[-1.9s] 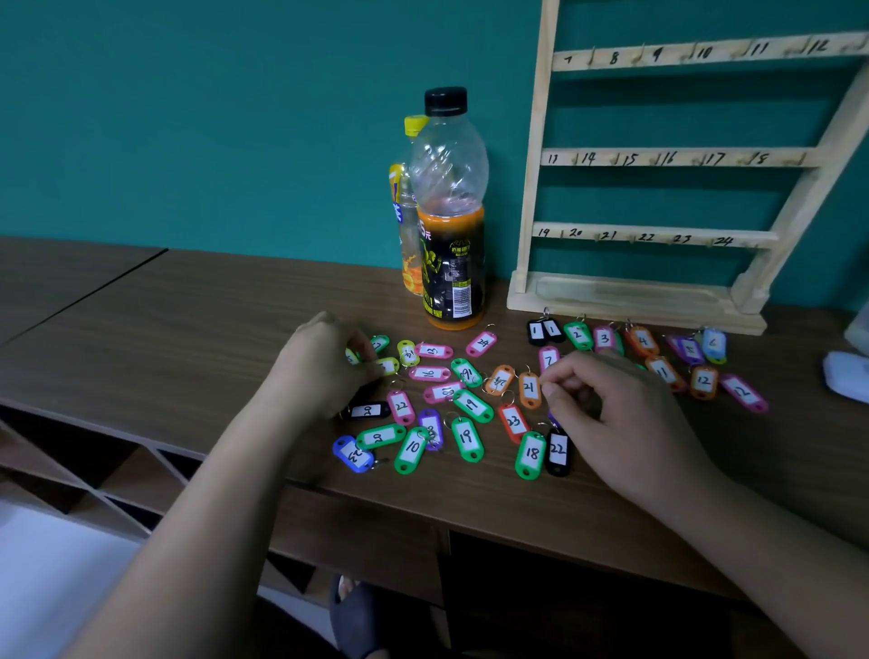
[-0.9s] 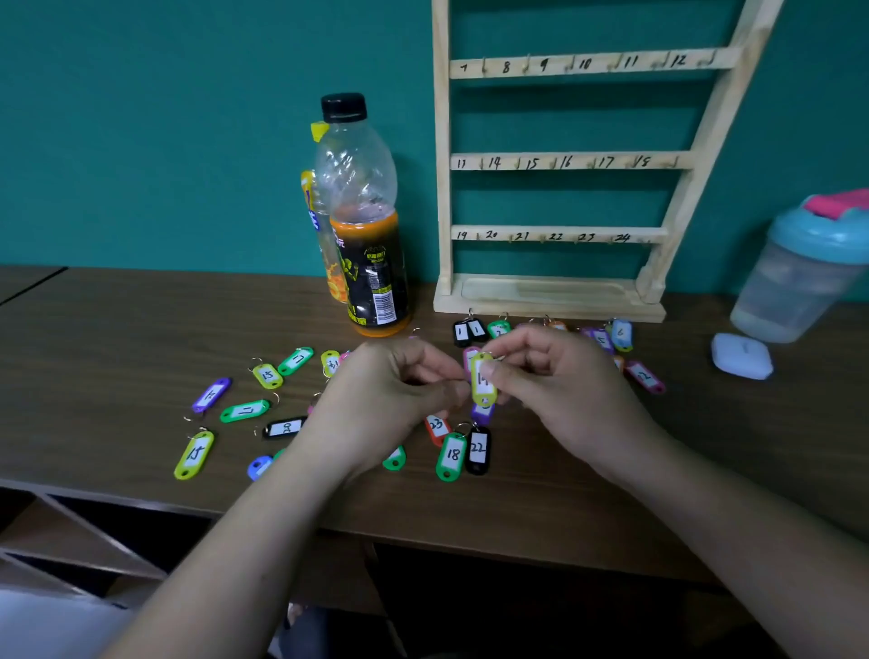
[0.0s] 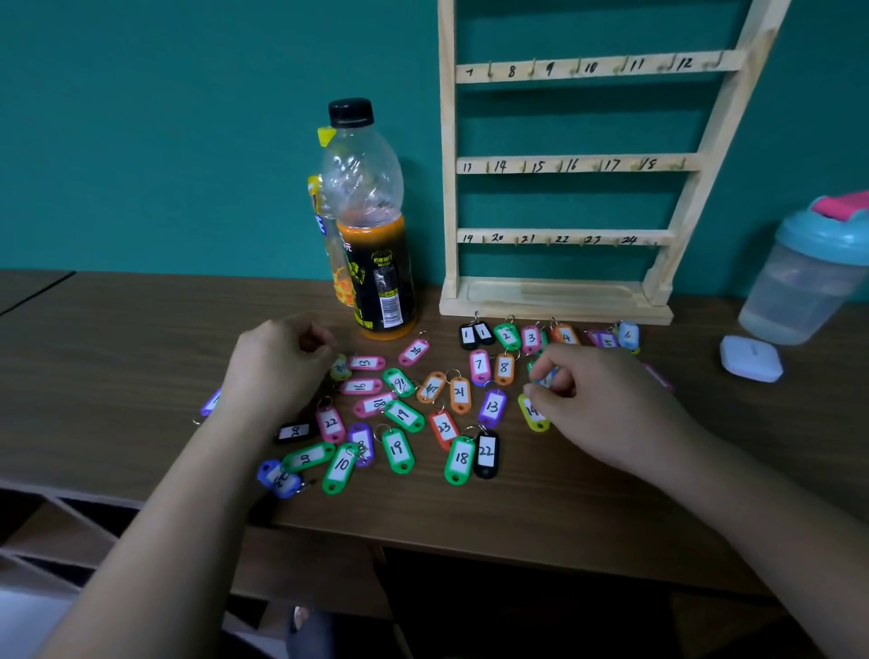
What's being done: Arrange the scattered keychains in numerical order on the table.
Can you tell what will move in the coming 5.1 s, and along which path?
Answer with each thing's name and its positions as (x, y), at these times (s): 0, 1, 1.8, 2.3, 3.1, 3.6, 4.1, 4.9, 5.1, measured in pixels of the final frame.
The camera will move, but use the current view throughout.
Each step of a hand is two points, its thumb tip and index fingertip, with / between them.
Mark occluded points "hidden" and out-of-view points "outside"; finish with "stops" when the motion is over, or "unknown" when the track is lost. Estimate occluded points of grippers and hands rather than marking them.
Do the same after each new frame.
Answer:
pink key tag 13: (365, 363) (355, 365) (483, 401) (502, 394) (496, 406) stops
black key tag 22: (486, 454) (486, 454) (486, 454) (486, 454) (436, 453) stops
green key tag 18: (459, 461) (459, 461) (459, 461) (459, 461) (408, 472) (409, 460) stops
left hand: (328, 345)/(333, 347) (341, 345)/(347, 354) (464, 375)/(466, 374) (489, 417)/(477, 399) (444, 434)/(434, 426) (350, 379)/(354, 371) (353, 379)/(354, 371) (345, 373)/(356, 374) (340, 362)/(361, 350)
right hand: (527, 383)/(532, 380) (517, 389)/(511, 371) (484, 390)/(485, 382) (504, 377)/(509, 372) (486, 373)/(488, 373) (481, 383)/(477, 386) (472, 392)/(469, 395) stops

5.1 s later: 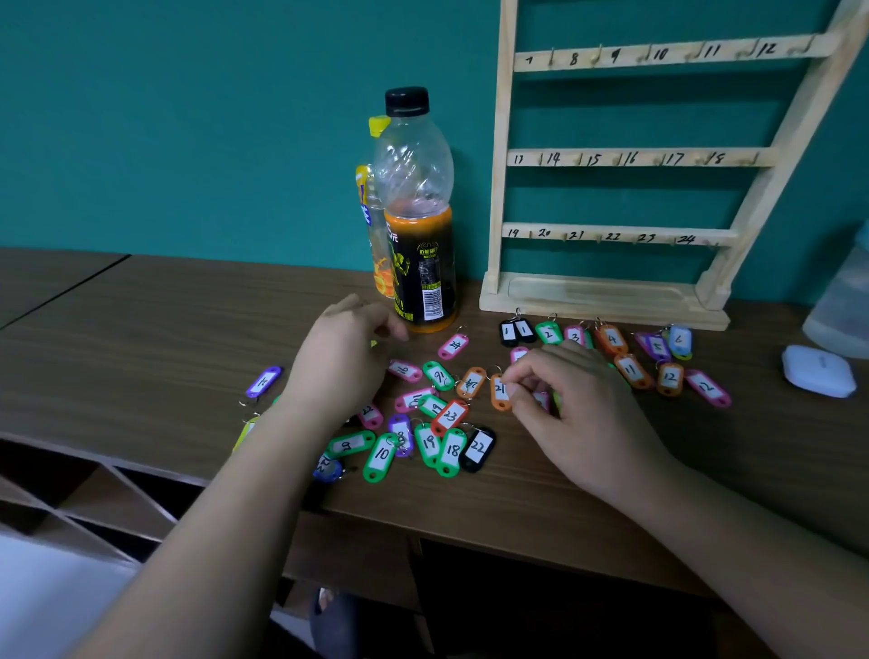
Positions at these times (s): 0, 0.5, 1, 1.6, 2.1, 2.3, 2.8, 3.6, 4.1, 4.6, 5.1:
purple key tag 8: (401, 435) (401, 435) (401, 435) (401, 435) (401, 435) (401, 435) (401, 435) (401, 435) (397, 450) (393, 441) (419, 410)
left hand: (381, 352)/(403, 341) (442, 379)/(457, 375) (441, 341)/(429, 346) (403, 354)/(406, 356) (424, 418)/(431, 407) (411, 408)/(428, 405) (382, 420)/(372, 399) (368, 417)/(364, 402) (399, 439)/(393, 422) (396, 452)/(390, 425) (422, 420)/(409, 409)
right hand: (513, 394)/(511, 397) (512, 394)/(512, 396) (512, 395)/(512, 398) (515, 393)/(512, 398) (462, 438)/(436, 413) (466, 435)/(449, 425) (466, 441)/(444, 421) (431, 460)/(424, 442) (435, 464)/(432, 456) (437, 460)/(431, 449) (438, 427)/(440, 396)

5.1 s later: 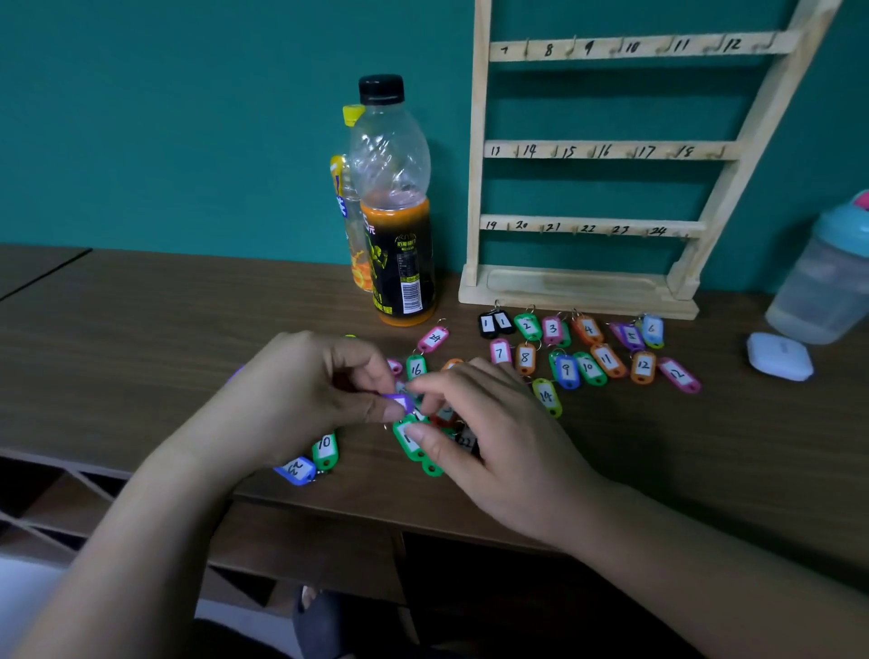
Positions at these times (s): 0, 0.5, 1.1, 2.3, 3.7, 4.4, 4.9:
purple key tag 8: (399, 404) (435, 370) (526, 340) (527, 359) stops
green key tag 10: (324, 450) (324, 450) (324, 450) (324, 450) (579, 349) (586, 368) (582, 369)
left hand: (402, 413)/(389, 402) (419, 361)/(421, 353) (423, 371)/(423, 375) (309, 427)/(304, 397) (405, 394)/(400, 393) (376, 385)/(374, 386) unknown
right hand: (418, 420)/(420, 389) (452, 388)/(454, 378) (523, 316)/(515, 312) (379, 418)/(383, 413) (569, 331)/(570, 325) (567, 333)/(566, 330) (446, 407)/(443, 406)

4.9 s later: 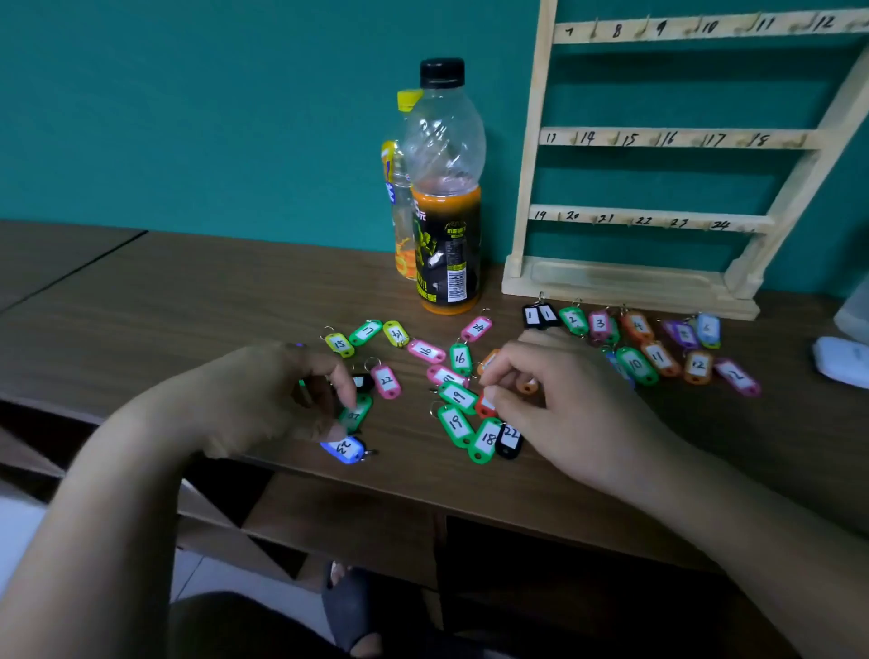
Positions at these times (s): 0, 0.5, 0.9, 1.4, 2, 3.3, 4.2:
yellow key tag 14: (395, 333) (395, 333) (395, 333) (395, 333) (386, 328) (516, 330) (594, 386)
right hand: (493, 396)/(491, 395) (446, 405)/(436, 395) (476, 355)/(460, 348) (401, 336)/(409, 319) (405, 329)/(415, 330) (529, 323)/(527, 317) (596, 355)/(590, 361)

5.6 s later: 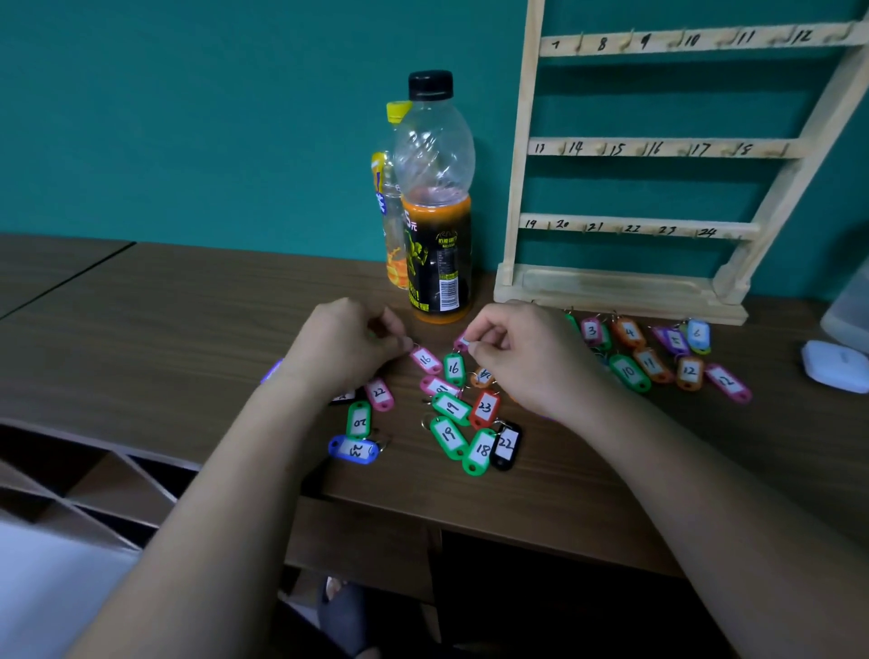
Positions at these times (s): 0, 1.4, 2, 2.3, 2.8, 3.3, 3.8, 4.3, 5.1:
pink key tag 16: (425, 359) (425, 359) (425, 359) (425, 359) (425, 359) (425, 359) (425, 359) (425, 359) (408, 362)
yellow key tag 15: (327, 355) (327, 355) (324, 352) (342, 338) (435, 350) (547, 360) (615, 401) (622, 425) (622, 425)
left hand: (405, 337)/(396, 339) (268, 333)/(290, 327) (330, 336)/(320, 334) (321, 314)/(327, 314) (434, 323)/(422, 315) (452, 356)/(450, 356) (455, 363)/(464, 364) (401, 321)/(400, 326) (405, 328)/(420, 328)
right hand: (474, 344)/(466, 344) (456, 361)/(445, 361) (456, 363)/(447, 362) (447, 349)/(442, 346) (443, 345)/(443, 331) (551, 348)/(548, 334) (613, 384)/(612, 377) (615, 376)/(617, 385) (566, 367)/(561, 370)

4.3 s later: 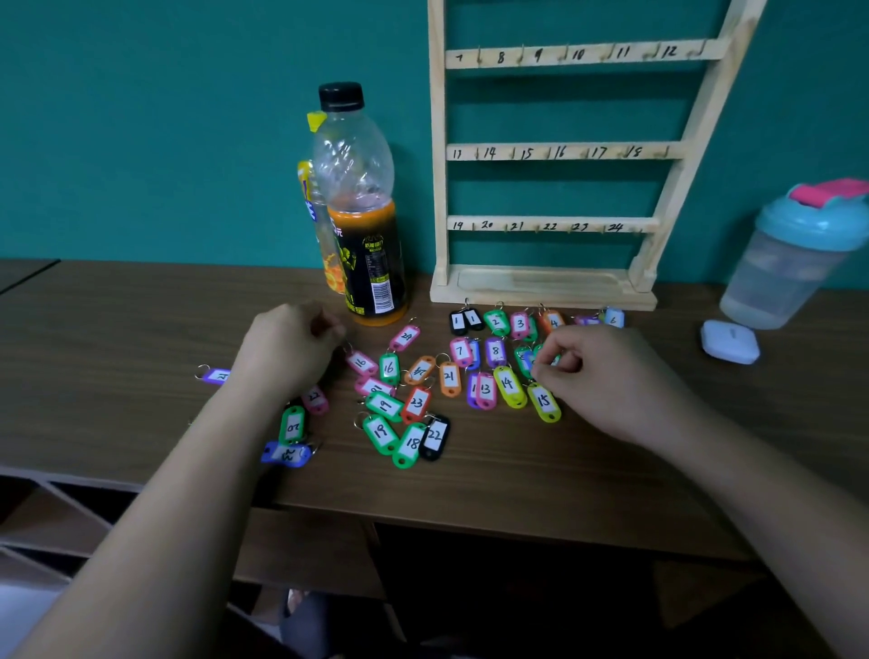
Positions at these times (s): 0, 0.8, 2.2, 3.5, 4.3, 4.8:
green key tag 16: (390, 367) (390, 367) (453, 335) (563, 394) hidden hidden
pink key tag 16: (361, 363) (343, 365) (406, 350) (546, 401) (581, 401) (579, 397)
left hand: (336, 325)/(336, 330) (339, 332)/(353, 330) (410, 324)/(405, 310) (549, 375)/(548, 357) (583, 377)/(587, 358) (545, 363)/(540, 345)
right hand: (535, 364)/(537, 372) (489, 358)/(485, 362) (459, 305)/(458, 306) (576, 373)/(574, 364) (602, 371)/(584, 359) (573, 356)/(559, 334)

